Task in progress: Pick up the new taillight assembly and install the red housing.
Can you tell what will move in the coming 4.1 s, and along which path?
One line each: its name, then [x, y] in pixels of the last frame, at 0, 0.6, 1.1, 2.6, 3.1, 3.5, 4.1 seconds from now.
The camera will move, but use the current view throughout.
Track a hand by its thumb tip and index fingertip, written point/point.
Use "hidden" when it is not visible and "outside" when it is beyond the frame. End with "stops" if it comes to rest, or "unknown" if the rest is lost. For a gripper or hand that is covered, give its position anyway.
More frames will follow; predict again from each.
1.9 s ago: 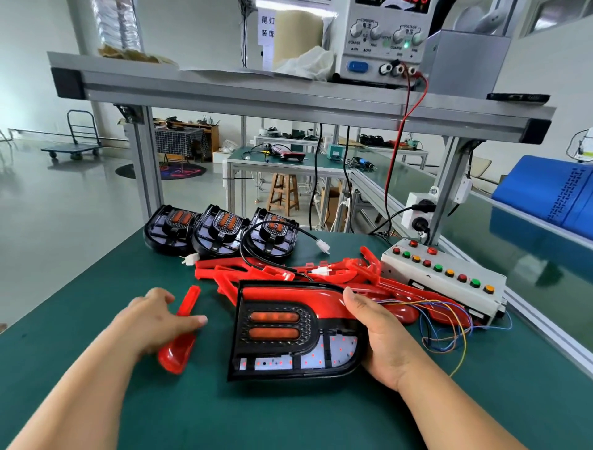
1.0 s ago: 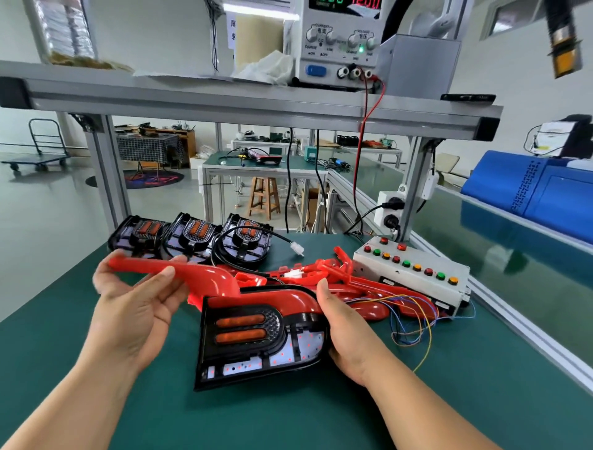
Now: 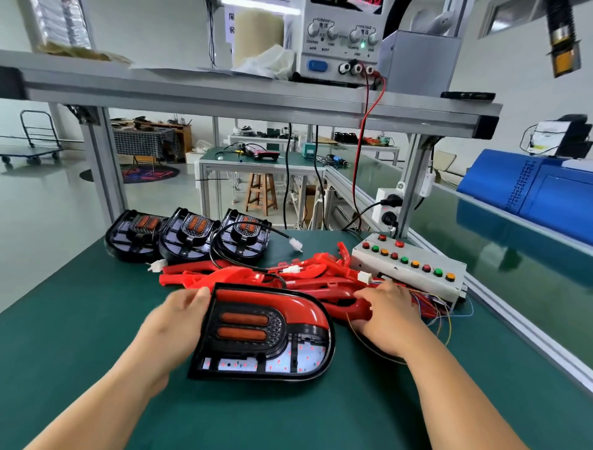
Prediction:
black taillight assembly: [264, 332] [261, 320] [260, 302] [275, 296] [278, 295] [285, 299] [284, 295]
curved red housing piece: [350, 310] [360, 273] [256, 316] [265, 321] [272, 321] [284, 324] [278, 323]
left hand: [202, 286]/[212, 294] [214, 287]/[240, 298] [203, 278]/[230, 280] [249, 316]/[247, 266] [259, 324]/[248, 265] [264, 331]/[257, 269] [269, 321]/[258, 264]
right hand: [348, 316]/[352, 285] [397, 252]/[400, 241] [322, 292]/[321, 279] [309, 303]/[302, 284] [317, 284]/[302, 276] [326, 275]/[312, 274] [328, 274]/[312, 271]

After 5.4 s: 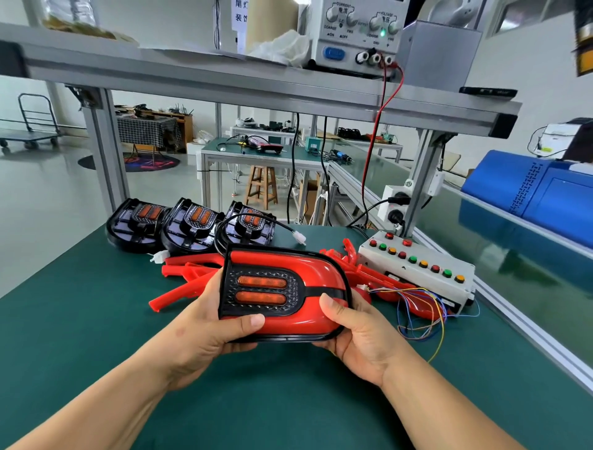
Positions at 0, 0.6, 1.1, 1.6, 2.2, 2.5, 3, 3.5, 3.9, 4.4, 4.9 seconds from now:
black taillight assembly: [284, 293] [290, 296] [294, 285] [292, 284] [293, 282] [293, 282] [289, 284] stops
curved red housing piece: [297, 322] [307, 325] [308, 310] [304, 306] [306, 306] [304, 307] [300, 312] [299, 316] [298, 317] [298, 314] [295, 312]
left hand: [265, 319]/[260, 270] [277, 332]/[267, 273] [273, 318]/[272, 298] [260, 307]/[263, 299] [267, 307]/[271, 298] [264, 305]/[269, 304] [253, 309]/[247, 285] [267, 304]/[257, 259] [266, 307]/[256, 261] [261, 299]/[258, 264] [250, 301]/[264, 266]
right hand: [317, 306]/[311, 287] [335, 271]/[311, 273] [351, 271]/[315, 283] [352, 278]/[322, 285] [353, 278]/[323, 285] [353, 276]/[323, 281] [323, 294]/[315, 275] [319, 296]/[314, 273] [317, 300]/[313, 276] [323, 290]/[317, 275] [326, 298]/[311, 283]

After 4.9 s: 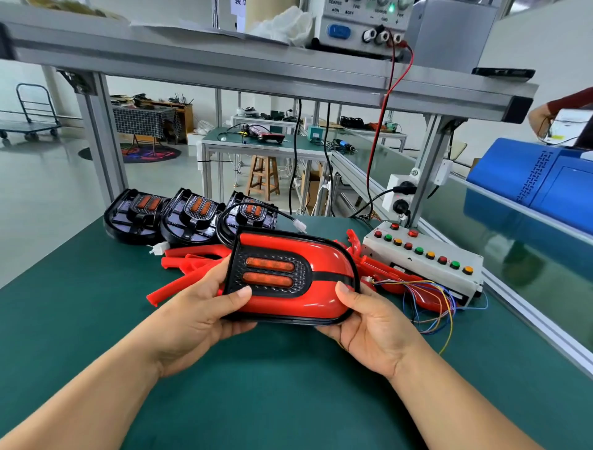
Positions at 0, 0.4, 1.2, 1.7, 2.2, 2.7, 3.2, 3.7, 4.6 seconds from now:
black taillight assembly: [291, 276] [292, 277] [293, 270] [294, 270] [279, 292] [283, 307] [284, 306] [267, 311] [282, 333]
curved red housing piece: [298, 305] [299, 306] [297, 300] [298, 299] [293, 322] [298, 337] [299, 336] [285, 342] [300, 360]
white test connector with colored wires: [368, 280] [368, 280] [368, 280] [368, 280] [368, 280] [368, 280] hidden hidden [376, 291]
left hand: [252, 294]/[265, 258] [247, 299]/[265, 286] [239, 278]/[262, 276] [223, 264]/[261, 269] [225, 248]/[261, 261] [226, 252]/[250, 255] [223, 246]/[262, 268] [210, 252]/[259, 284] [226, 266]/[233, 305]
right hand: [330, 291]/[315, 275] [330, 293]/[319, 270] [330, 285]/[318, 267] [340, 275]/[322, 265] [357, 257]/[310, 259] [358, 258]/[318, 270] [367, 257]/[320, 266] [382, 244]/[356, 282] [388, 298]/[392, 292]

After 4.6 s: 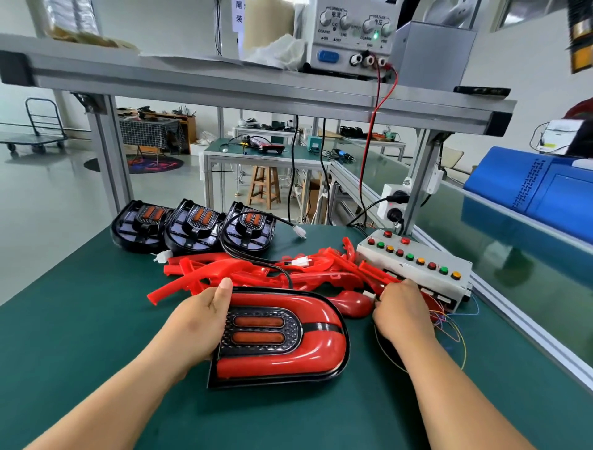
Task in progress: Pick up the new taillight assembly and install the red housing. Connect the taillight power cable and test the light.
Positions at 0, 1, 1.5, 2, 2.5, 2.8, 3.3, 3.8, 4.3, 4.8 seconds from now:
white test connector with colored wires: [369, 296] [352, 276] [356, 274] [357, 277] [356, 277] [356, 277] [357, 278] [355, 278] [349, 271] [336, 265]
black taillight power cable with white plug: [260, 212] [260, 195] [255, 199] [221, 203] [227, 205] [222, 177] [216, 141] [208, 168] [246, 206] [281, 234]
left hand: [225, 272]/[232, 309] [224, 216]/[228, 220] [202, 203]/[209, 201] [168, 247]/[175, 245] [189, 211]/[194, 208] [179, 185]/[193, 172] [189, 141]/[193, 152] [191, 171]/[201, 181] [248, 204]/[253, 209] [298, 229]/[302, 230]
right hand: [380, 303]/[384, 297] [361, 276]/[360, 282] [367, 275]/[366, 283] [366, 278]/[369, 287] [366, 278]/[367, 287] [367, 278]/[370, 289] [365, 278]/[368, 284] [366, 279]/[368, 285] [358, 273]/[357, 277] [342, 271]/[343, 273]

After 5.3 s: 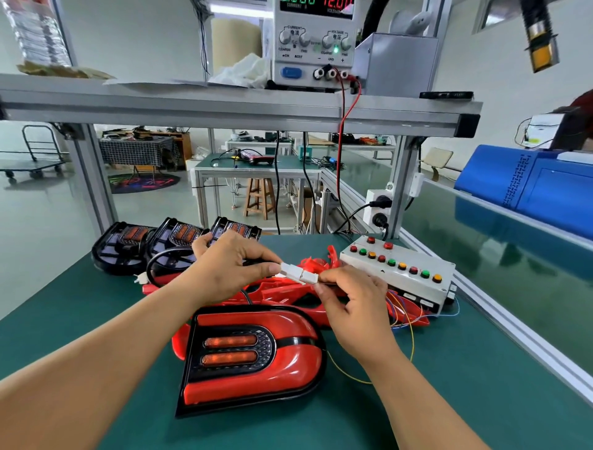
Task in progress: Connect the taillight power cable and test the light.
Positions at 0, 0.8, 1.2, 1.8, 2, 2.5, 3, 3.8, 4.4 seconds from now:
black taillight assembly: [252, 358] [252, 358] [252, 358] [252, 358] [252, 358] [252, 358] [254, 352] [252, 338] [253, 337]
curved red housing piece: [267, 381] [267, 381] [267, 381] [267, 381] [267, 381] [267, 381] [266, 380] [265, 361] [265, 363]
white test connector with colored wires: [309, 277] [311, 278] [308, 282] [305, 285] [303, 286] [320, 315] [325, 315] hidden hidden
black taillight power cable with white plug: [259, 263] [267, 265] [266, 268] [275, 277] [273, 278] [216, 275] stops
left hand: [283, 265]/[286, 269] [296, 265]/[291, 270] [303, 279]/[304, 269] [305, 283]/[307, 274] [304, 288]/[308, 271] [186, 295]/[191, 320] [200, 297]/[217, 312] [194, 290]/[212, 298] [193, 290]/[213, 296]
right hand: [316, 283]/[314, 283] [319, 282]/[315, 282] [317, 283]/[309, 284] [316, 286]/[309, 294] [314, 286]/[309, 293] [338, 290]/[341, 293] [321, 257]/[347, 247] [318, 258]/[347, 248] [313, 264]/[325, 243]

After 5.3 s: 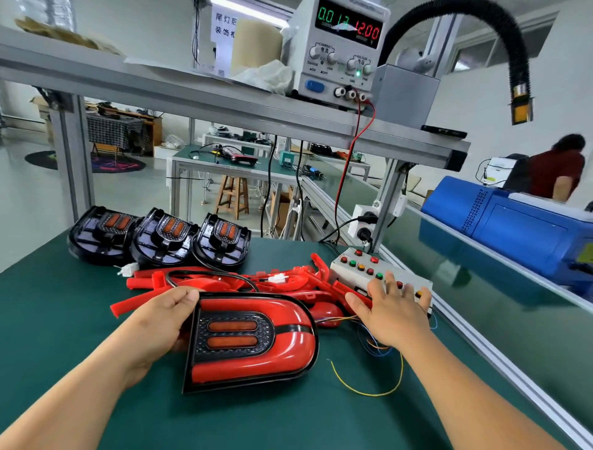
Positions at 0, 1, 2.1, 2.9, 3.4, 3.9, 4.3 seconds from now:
right hand: [349, 292]/[369, 290] [333, 279]/[353, 273] [326, 280]/[351, 264] [313, 273]/[340, 258] [312, 274]/[325, 267] [311, 274]/[324, 268] [310, 271]/[322, 271]

